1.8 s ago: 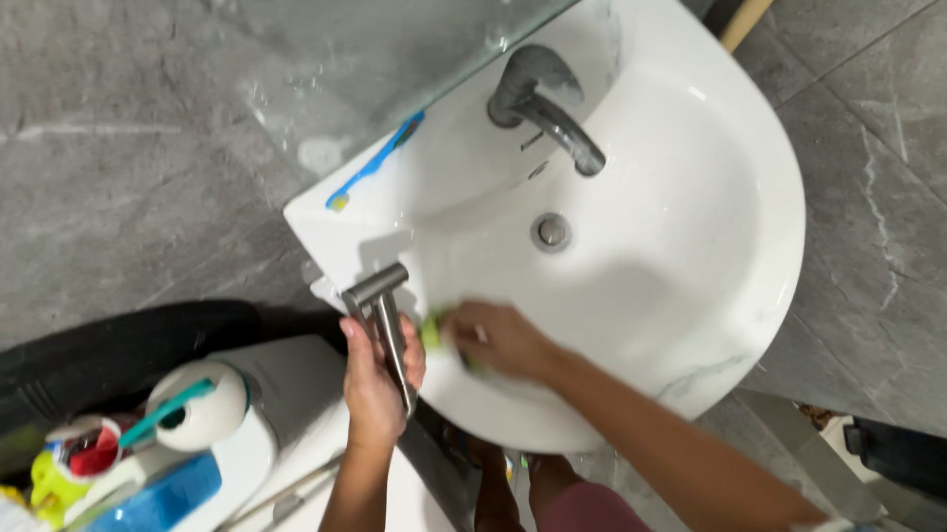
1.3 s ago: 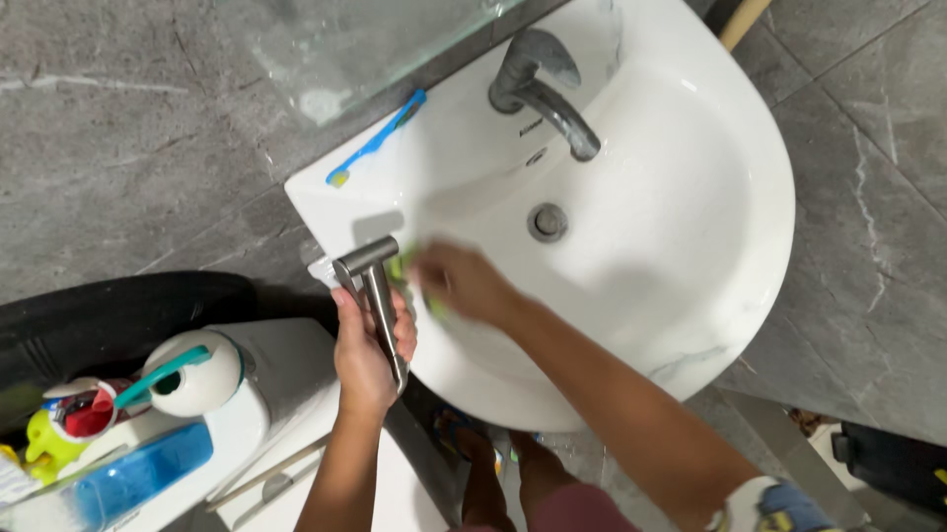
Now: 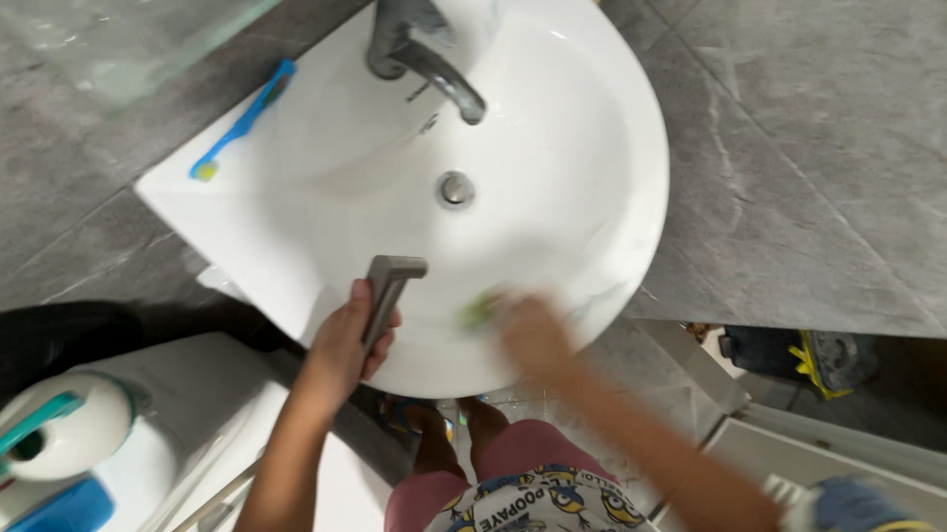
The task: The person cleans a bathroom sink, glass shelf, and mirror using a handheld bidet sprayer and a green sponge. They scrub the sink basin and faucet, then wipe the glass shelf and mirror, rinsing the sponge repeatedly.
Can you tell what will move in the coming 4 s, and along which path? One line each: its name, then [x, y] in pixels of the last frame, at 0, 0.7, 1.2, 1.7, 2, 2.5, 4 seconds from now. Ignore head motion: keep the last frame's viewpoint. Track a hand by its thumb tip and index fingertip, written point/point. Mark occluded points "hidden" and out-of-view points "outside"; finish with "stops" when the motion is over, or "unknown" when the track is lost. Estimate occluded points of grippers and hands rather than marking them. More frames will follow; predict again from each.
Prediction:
metal handheld bidet sprayer: [385, 300] [351, 304] [359, 304] [351, 297] [345, 301] [305, 293] [312, 286]
green sponge: [479, 312] [576, 157] [517, 123] [507, 204] [501, 231] [510, 107] [480, 119]
left hand: [355, 280]/[396, 327] [312, 280]/[373, 321] [317, 286]/[374, 327] [311, 282]/[369, 318] [302, 291]/[369, 314] [259, 295]/[328, 299] [264, 278]/[335, 297]
right hand: [495, 311]/[496, 308] [592, 166]/[592, 130] [514, 153]/[509, 114] [539, 186]/[526, 158] [521, 236]/[512, 214] [527, 114]/[524, 101] [484, 150]/[473, 126]

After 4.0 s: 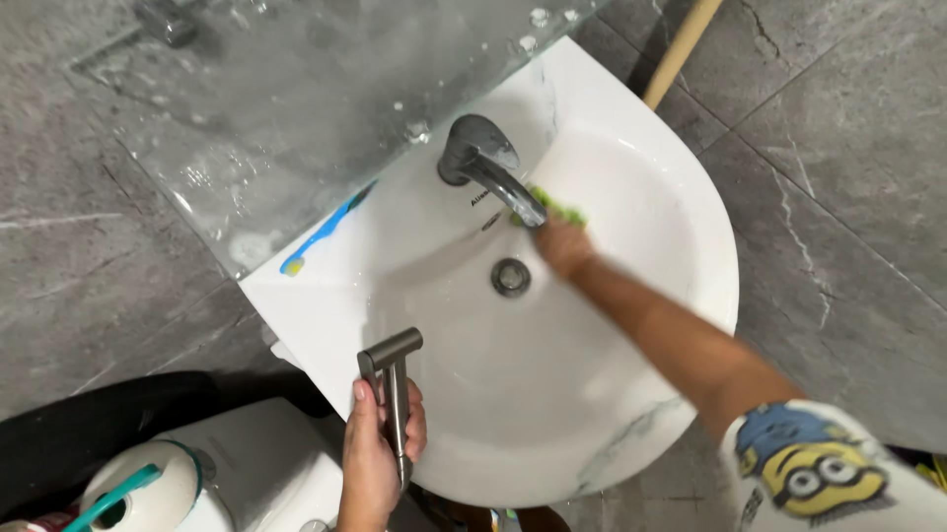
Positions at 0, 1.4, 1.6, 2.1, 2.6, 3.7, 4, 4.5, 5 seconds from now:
metal handheld bidet sprayer: [395, 389] [352, 387] [361, 380] [367, 381] stops
green sponge: [550, 211] [559, 223] [533, 177] [510, 179] [489, 214] [478, 230] [483, 209] [450, 190] [409, 178]
left hand: [352, 381]/[415, 401] [304, 394]/[378, 390] [309, 388]/[386, 391] [318, 382]/[391, 389] [324, 378]/[394, 391] stops
right hand: [553, 240]/[543, 217] [553, 217]/[560, 210] [504, 212]/[503, 186] [499, 215]/[495, 194] [489, 237]/[488, 216] [471, 245]/[477, 217] [476, 251]/[473, 228] [405, 214]/[410, 183] [387, 215]/[389, 190]

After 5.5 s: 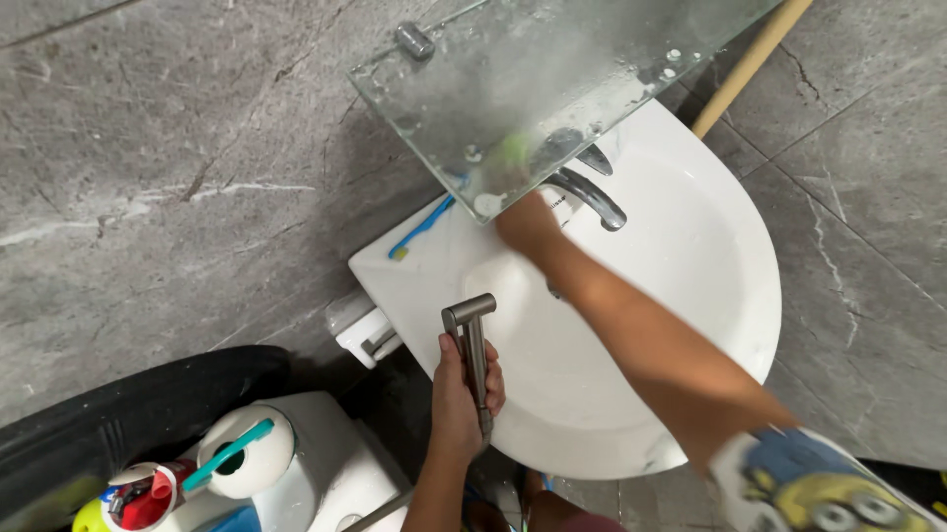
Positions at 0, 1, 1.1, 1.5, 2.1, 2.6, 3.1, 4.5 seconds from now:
metal handheld bidet sprayer: [473, 346] [466, 344] [466, 344] [432, 339] [405, 329] [414, 318] [423, 323] [421, 310]
green sponge: [511, 155] [511, 173] [504, 157] [498, 184] [508, 220] [509, 160] [507, 182] [510, 169]
left hand: [436, 336]/[489, 357] [430, 331]/[481, 354] [430, 331]/[482, 356] [392, 342]/[453, 343] [370, 335]/[424, 337] [380, 324]/[433, 330] [383, 327]/[441, 332] [384, 309]/[440, 323]
right hand: [493, 204]/[493, 184] [489, 202]/[491, 180] [488, 203]/[491, 183] [495, 234]/[486, 190] [513, 273]/[504, 230] [480, 242]/[493, 211] [494, 219]/[483, 191] [479, 207]/[479, 167]

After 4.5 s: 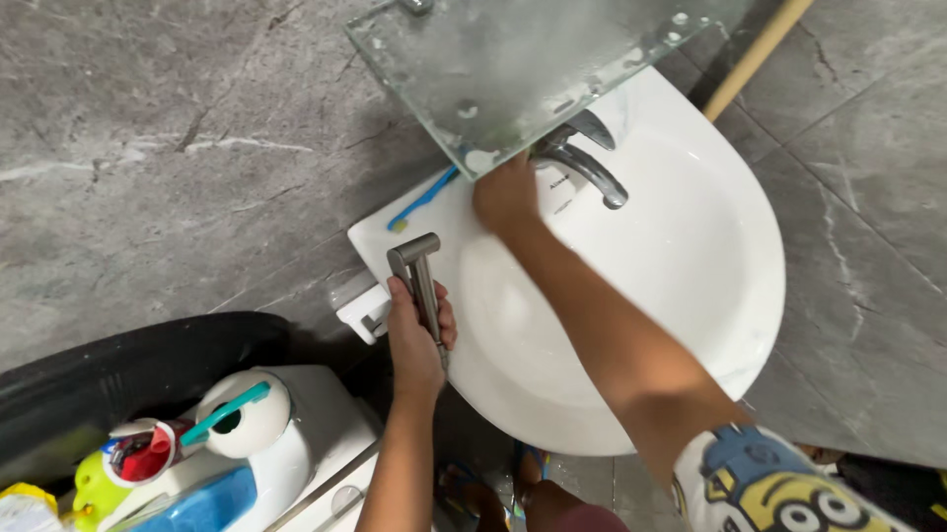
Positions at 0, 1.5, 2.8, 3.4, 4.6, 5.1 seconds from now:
metal handheld bidet sprayer: [422, 284] [426, 286] [433, 330] [479, 329] [345, 423] [358, 378]
green sponge: [513, 149] [660, 87] [514, 186] stops
blue toothbrush: [426, 197] [426, 197] [512, 296] [542, 307] [403, 423] [348, 317]
left hand: [385, 282]/[440, 297] [391, 278]/[443, 292] [415, 335]/[449, 354] [465, 333]/[489, 354] [351, 432]/[369, 427] [358, 396]/[375, 398]
right hand: [481, 186]/[482, 145] [643, 118]/[649, 88] [495, 274]/[482, 257] [520, 283]/[507, 267] [370, 356]/[369, 349] [360, 316]/[348, 309]

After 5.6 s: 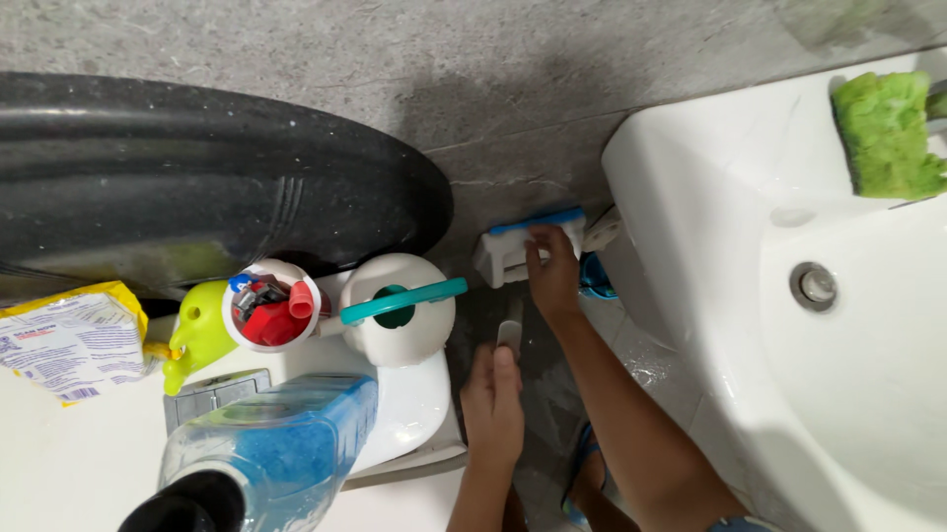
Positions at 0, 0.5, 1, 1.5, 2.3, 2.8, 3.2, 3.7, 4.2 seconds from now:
metal handheld bidet sprayer: [509, 334] [620, 333] [726, 177] [736, 187] [823, 396] [853, 390] [845, 389] [872, 392] [860, 378]
green sponge: [889, 134] [889, 134] [871, 96] [750, 133] [790, 398] [787, 333] [799, 339] [815, 348] [769, 341]
left hand: [500, 349]/[518, 365] [617, 362]/[637, 368] [720, 170]/[723, 225] [713, 169]/[742, 220] [819, 390]/[811, 431] [855, 383]/[839, 431] [839, 379]/[825, 427] [875, 387]/[837, 436] [865, 373]/[836, 419]
right hand: [530, 243]/[534, 232] [719, 223]/[681, 225] [809, 104]/[886, 56] [729, 146]/[716, 124] [820, 366]/[790, 372] [802, 326]/[781, 310] [733, 337]/[707, 330] [851, 324]/[798, 314] [820, 294]/[762, 304]

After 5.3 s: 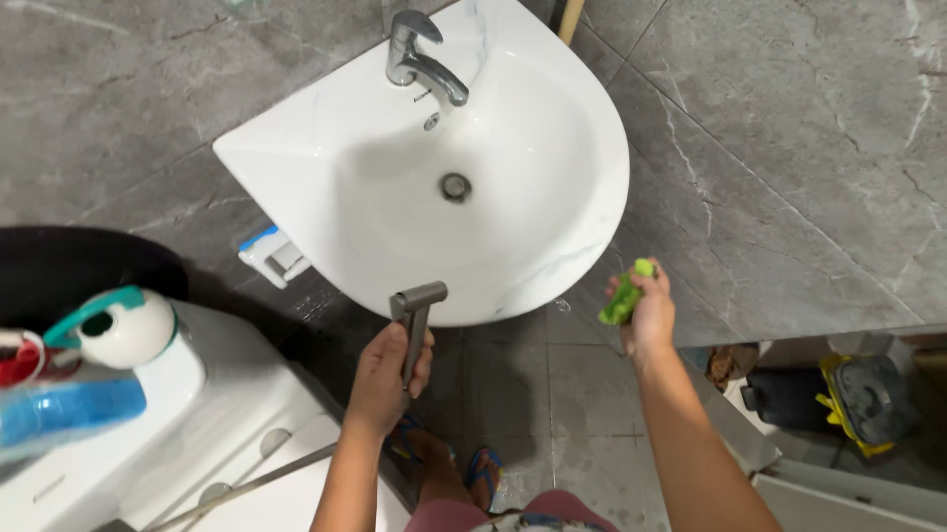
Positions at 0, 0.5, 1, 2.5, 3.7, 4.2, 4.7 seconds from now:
metal handheld bidet sprayer: [414, 331] [365, 359] [235, 348] [74, 455] [357, 418] [399, 416] [319, 385]
green sponge: [626, 294] [601, 322] [555, 292] [474, 283] [600, 328] [593, 330] [587, 332]
left hand: [395, 325]/[429, 345] [326, 360]/[388, 360] [167, 364]/[267, 341] [9, 472]/[108, 441] [337, 426]/[376, 421] [358, 419]/[418, 418] [260, 391]/[346, 376]
right hand: [639, 274]/[648, 254] [612, 310]/[607, 274] [565, 281]/[558, 235] [480, 272]/[466, 226] [613, 314]/[614, 277] [608, 316]/[603, 278] [601, 319]/[596, 278]

